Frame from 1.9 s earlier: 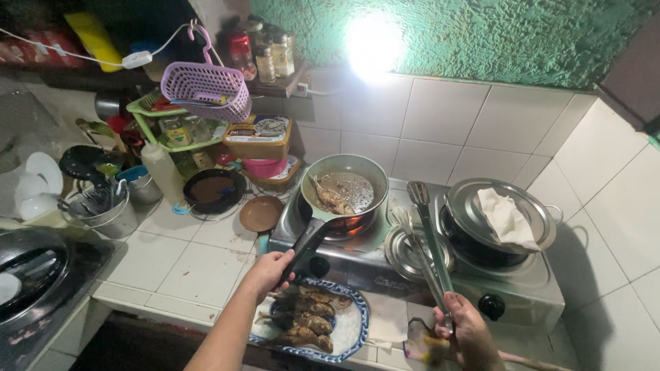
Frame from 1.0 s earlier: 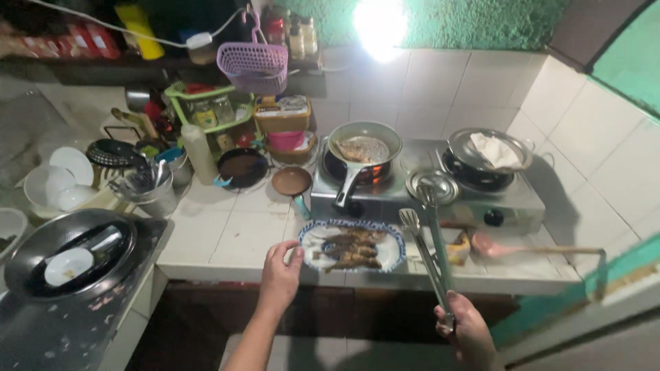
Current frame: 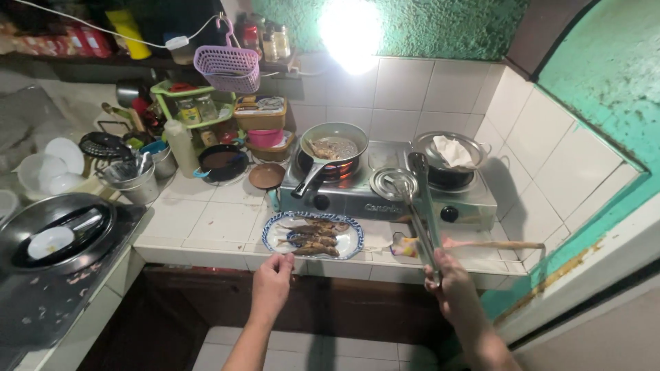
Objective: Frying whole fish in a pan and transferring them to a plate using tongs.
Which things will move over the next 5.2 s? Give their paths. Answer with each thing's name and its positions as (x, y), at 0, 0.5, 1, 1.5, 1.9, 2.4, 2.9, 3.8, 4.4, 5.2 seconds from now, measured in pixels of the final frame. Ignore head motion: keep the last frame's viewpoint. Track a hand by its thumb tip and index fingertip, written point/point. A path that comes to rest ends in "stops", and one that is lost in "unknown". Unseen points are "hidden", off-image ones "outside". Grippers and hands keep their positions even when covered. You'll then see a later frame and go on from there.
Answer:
metal tongs: (424, 222) (423, 236) (398, 217) (384, 205) (383, 202) (385, 204) (383, 192) (381, 156) (382, 150) (368, 146)
pale green frying pan with black handle: (334, 145) (334, 145) (334, 145) (334, 145) (334, 145) (334, 145) (334, 145) (335, 139) (335, 134) (332, 132)
left hand: (290, 254)/(290, 266) (305, 266)/(307, 277) (316, 226)/(311, 231) (323, 208)/(311, 208) (322, 208)/(314, 210) (320, 204)/(309, 206) (280, 181)/(292, 196) (306, 191)/(311, 195) (285, 187)/(282, 193) (286, 185)/(284, 176)
right hand: (441, 250)/(427, 253) (439, 265)/(432, 274) (410, 243)/(403, 249) (392, 231)/(387, 238) (391, 226)/(385, 234) (393, 228)/(385, 235) (391, 218)/(386, 226) (397, 180)/(391, 186) (401, 170)/(398, 179) (382, 145)/(389, 155)

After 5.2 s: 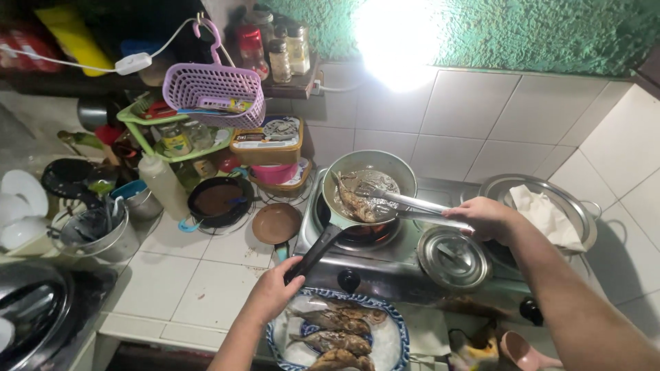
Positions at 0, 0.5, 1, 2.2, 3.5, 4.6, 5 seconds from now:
metal tongs: (420, 210) (408, 215) (411, 211) (381, 219) (395, 208) (385, 208) (379, 209)
left hand: (303, 279)/(300, 258) (300, 273)/(295, 250) (311, 275)/(305, 251) (318, 283)/(306, 257) (349, 284)/(337, 263) (341, 290)/(313, 280) (319, 298)/(295, 288)
right hand: (443, 213)/(451, 226) (439, 237)/(434, 230) (433, 214)/(433, 224) (398, 243)/(405, 236) (424, 225)/(421, 232) (409, 218)/(410, 228) (406, 220)/(405, 228)

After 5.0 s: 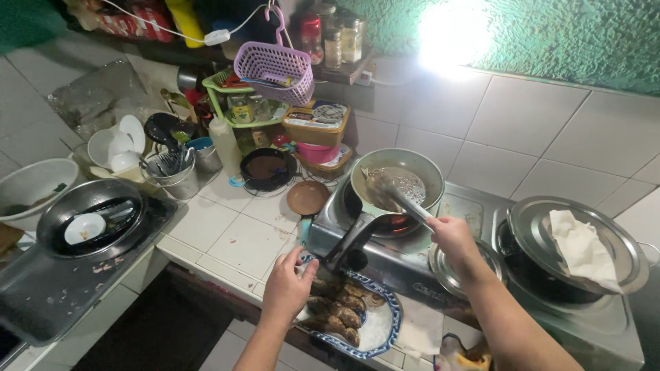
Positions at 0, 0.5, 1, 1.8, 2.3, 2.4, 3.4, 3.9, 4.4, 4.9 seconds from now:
metal tongs: (403, 201) (418, 214) (418, 224) (407, 203) (404, 197) (409, 205) (452, 251) (465, 289) (504, 314) (492, 309)
left hand: (318, 261)/(301, 248) (332, 244)/(336, 266) (348, 258)/(349, 268) (320, 256)/(331, 265) (289, 259)/(302, 265) (284, 258)/(298, 266) (296, 271)/(303, 276) (317, 278)/(325, 281) (323, 300)/(332, 309) (307, 328)/(313, 338)
right hand: (428, 218)/(426, 226) (442, 245)/(436, 252) (441, 260)/(438, 266) (430, 220)/(429, 229) (428, 213)/(427, 223) (435, 219)/(431, 227) (465, 307)/(460, 308) (475, 357)/(463, 366) outside outside

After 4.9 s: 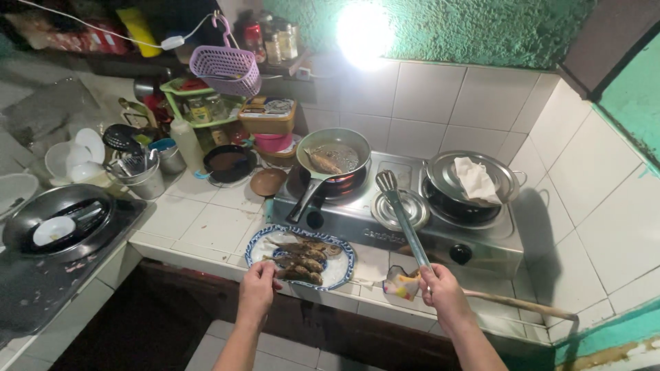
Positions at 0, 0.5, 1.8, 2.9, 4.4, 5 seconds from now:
metal tongs: (404, 222) (386, 230) (366, 234) (391, 199) (384, 226) (351, 166)
left hand: (270, 263)/(277, 272) (249, 261)/(255, 265) (243, 251)/(248, 258) (271, 242)/(275, 249) (297, 219)/(301, 207) (300, 218)/(303, 206)
right hand: (425, 265)/(418, 271) (396, 272)/(390, 285) (374, 277)/(368, 289) (408, 235)/(404, 244) (385, 262)/(380, 270) (366, 182)/(364, 194)

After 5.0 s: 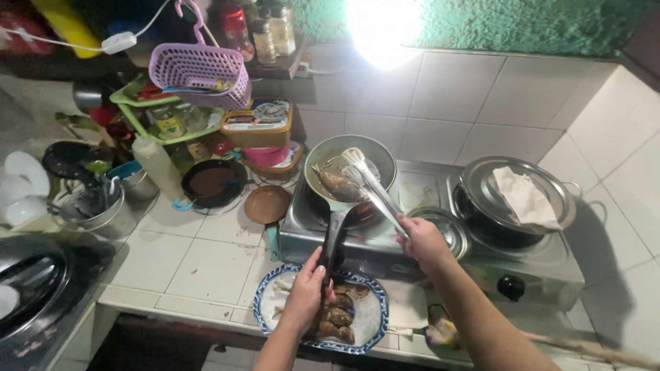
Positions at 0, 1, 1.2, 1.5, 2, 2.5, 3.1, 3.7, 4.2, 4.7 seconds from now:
metal tongs: (377, 194) (369, 189) (367, 190) (374, 193) (397, 200) (408, 199) (379, 194) (358, 187) (369, 195) (397, 242)
left hand: (322, 269)/(321, 249) (325, 268)/(324, 248) (325, 269)/(324, 249) (325, 270)/(323, 250) (328, 268)/(331, 257) (326, 274)/(333, 265) (325, 269)/(334, 276) (332, 274)/(339, 278) (277, 281)/(289, 276) (283, 291)/(295, 288)
right hand: (400, 215)/(397, 229) (392, 200)/(394, 214) (387, 201)/(393, 215) (396, 201)/(397, 213) (428, 209)/(428, 218) (439, 206)/(440, 215) (405, 201)/(400, 210) (380, 195)/(383, 209) (390, 210)/(396, 225) (410, 286)/(425, 281)

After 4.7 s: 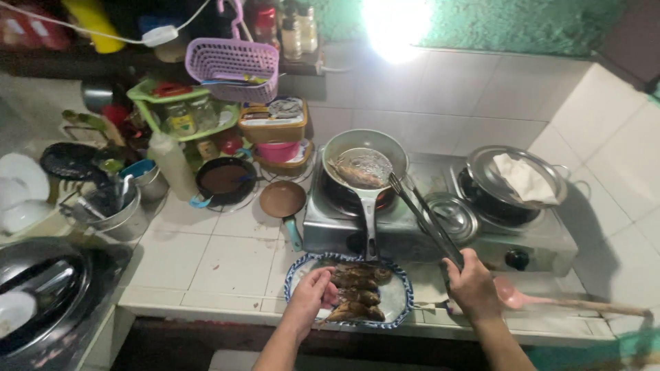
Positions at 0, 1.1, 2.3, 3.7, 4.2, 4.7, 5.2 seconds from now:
metal tongs: (431, 222) (520, 302) (486, 354) (471, 231) (472, 227) (474, 231) (466, 236)
left hand: (327, 273)/(336, 271) (354, 356)/(363, 363) outside (345, 299)/(352, 298) (364, 272)/(369, 271) (377, 248)/(381, 255) (361, 254)/(371, 256)
right hand: (447, 260)/(460, 255) (553, 350)/(527, 357) outside (496, 269)/(484, 272) (493, 265)/(479, 269) (493, 279)/(478, 282) (481, 286)/(469, 290)

